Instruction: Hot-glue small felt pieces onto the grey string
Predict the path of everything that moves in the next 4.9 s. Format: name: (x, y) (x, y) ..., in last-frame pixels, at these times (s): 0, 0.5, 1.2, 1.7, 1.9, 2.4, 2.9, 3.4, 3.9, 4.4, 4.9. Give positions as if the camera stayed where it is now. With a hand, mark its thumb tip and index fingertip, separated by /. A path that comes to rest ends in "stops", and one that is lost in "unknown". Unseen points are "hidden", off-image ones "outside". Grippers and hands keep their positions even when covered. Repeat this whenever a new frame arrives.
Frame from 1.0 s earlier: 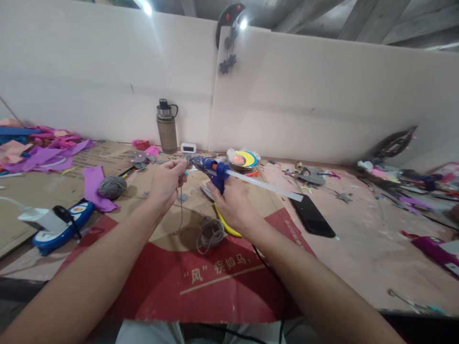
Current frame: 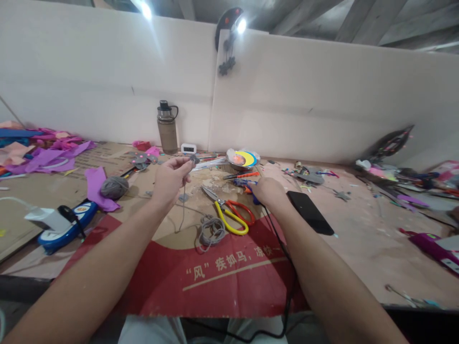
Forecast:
blue hot glue gun: (247, 181) (254, 189) stops
small grey felt piece: (194, 160) (202, 166) (207, 170) (207, 171) (207, 171) (208, 171) (209, 172) (204, 174) (204, 170) (207, 172) (212, 171)
left hand: (196, 161)/(193, 162) (200, 168)/(199, 168) (211, 172)/(208, 170) (211, 171)/(207, 173) (212, 172)/(208, 173) (210, 172)/(207, 173) (212, 172)/(208, 175) (206, 172)/(203, 172) (206, 169)/(203, 170) (207, 172)/(205, 171) (210, 171)/(209, 166)
right hand: (245, 178)/(253, 182) (202, 171)/(208, 169) (212, 168)/(211, 172) (211, 167)/(212, 174) (212, 167)/(212, 174) (212, 167)/(213, 175) (212, 168)/(213, 176) (208, 173)/(208, 180) (209, 171)/(210, 178) (210, 172)/(213, 170) (214, 172)/(214, 176)

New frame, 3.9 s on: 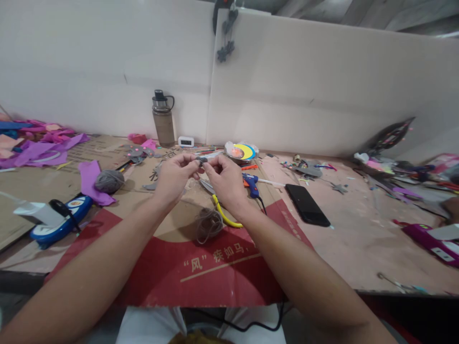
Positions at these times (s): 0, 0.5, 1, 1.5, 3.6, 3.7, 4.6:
left hand: (203, 162)/(199, 162) (204, 164)/(201, 164) (207, 164)/(205, 158) (207, 166)/(206, 170) (207, 166)/(206, 167) (206, 165)/(204, 168) (202, 164)/(201, 169)

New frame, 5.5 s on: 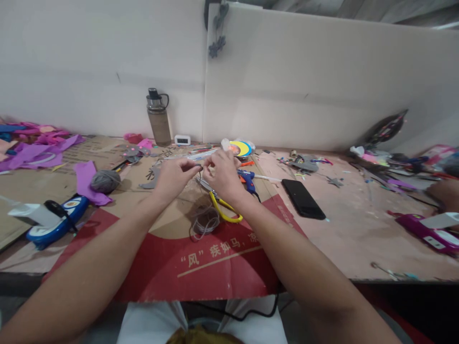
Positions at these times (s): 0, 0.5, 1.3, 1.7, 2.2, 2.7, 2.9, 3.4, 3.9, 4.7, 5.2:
blue hot glue gun: (247, 178) (247, 178) (247, 178) (247, 178) (247, 178) (244, 170) (240, 155) (231, 161) stops
small grey felt piece: (202, 166) (201, 161) (199, 164) (185, 155) (157, 144) (183, 148) (186, 151) (192, 155) stops
left hand: (201, 167)/(200, 169) (200, 161)/(198, 165) (200, 164)/(197, 167) (182, 154)/(182, 156) (157, 144)/(157, 143) (180, 150)/(181, 153) (185, 152)/(185, 157) (191, 156)/(191, 161) stops
right hand: (208, 165)/(207, 166) (202, 162)/(204, 167) (203, 162)/(203, 167) (192, 177)/(189, 183) (229, 177)/(225, 187) (239, 177)/(238, 174) (232, 171)/(235, 161) (225, 177)/(227, 157) (223, 179)/(223, 161) (224, 180)/(223, 161) (222, 180)/(223, 168)

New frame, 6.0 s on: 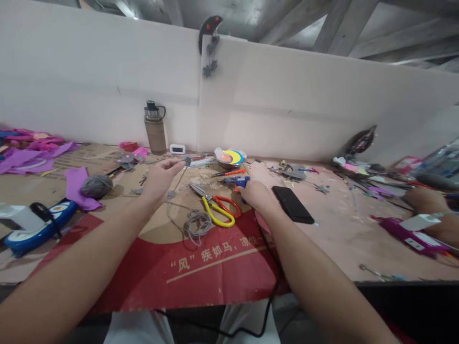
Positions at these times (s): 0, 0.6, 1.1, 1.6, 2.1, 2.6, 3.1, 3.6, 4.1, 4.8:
small grey felt piece: (187, 161) (193, 164) (197, 166) (195, 168) (195, 171) stops
left hand: (186, 162)/(185, 164) (192, 165)/(190, 165) (195, 166)/(195, 167) (196, 170)/(192, 171) (195, 173)/(193, 173) (198, 171)/(197, 175) (196, 174)/(195, 180) (194, 175)/(193, 177) (199, 178)/(197, 180) (197, 175)/(194, 177)
right hand: (239, 185)/(244, 183) (195, 169)/(201, 163) (199, 167)/(199, 170) (197, 168)/(197, 172) (198, 170)/(197, 170) (202, 172)/(201, 174) (200, 175)/(200, 179) (199, 175)/(197, 177) (201, 175)/(202, 182) (200, 175)/(200, 178)

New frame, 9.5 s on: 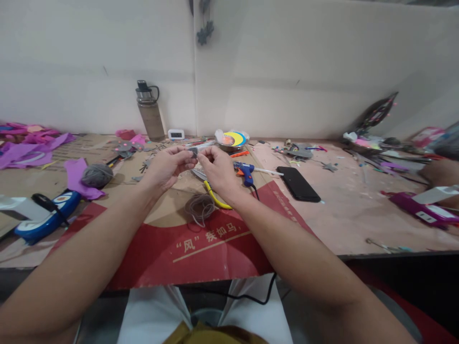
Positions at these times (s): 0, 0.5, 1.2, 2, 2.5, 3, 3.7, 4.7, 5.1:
yellow and red scissors: (211, 191) (211, 191) (211, 191) (218, 182) (222, 178) (201, 169) (181, 172) (185, 168) (193, 165)
small grey felt piece: (194, 152) (193, 153) (171, 147) (156, 139) (159, 141) (162, 142) (151, 134) (157, 133) (161, 133)
tangled grey string: (200, 208) (200, 208) (200, 208) (196, 197) (196, 198) (196, 199) hidden (189, 200) (189, 200)
left hand: (194, 153)/(192, 153) (195, 154)/(191, 156) (172, 149)/(169, 149) (159, 142)/(155, 142) unknown

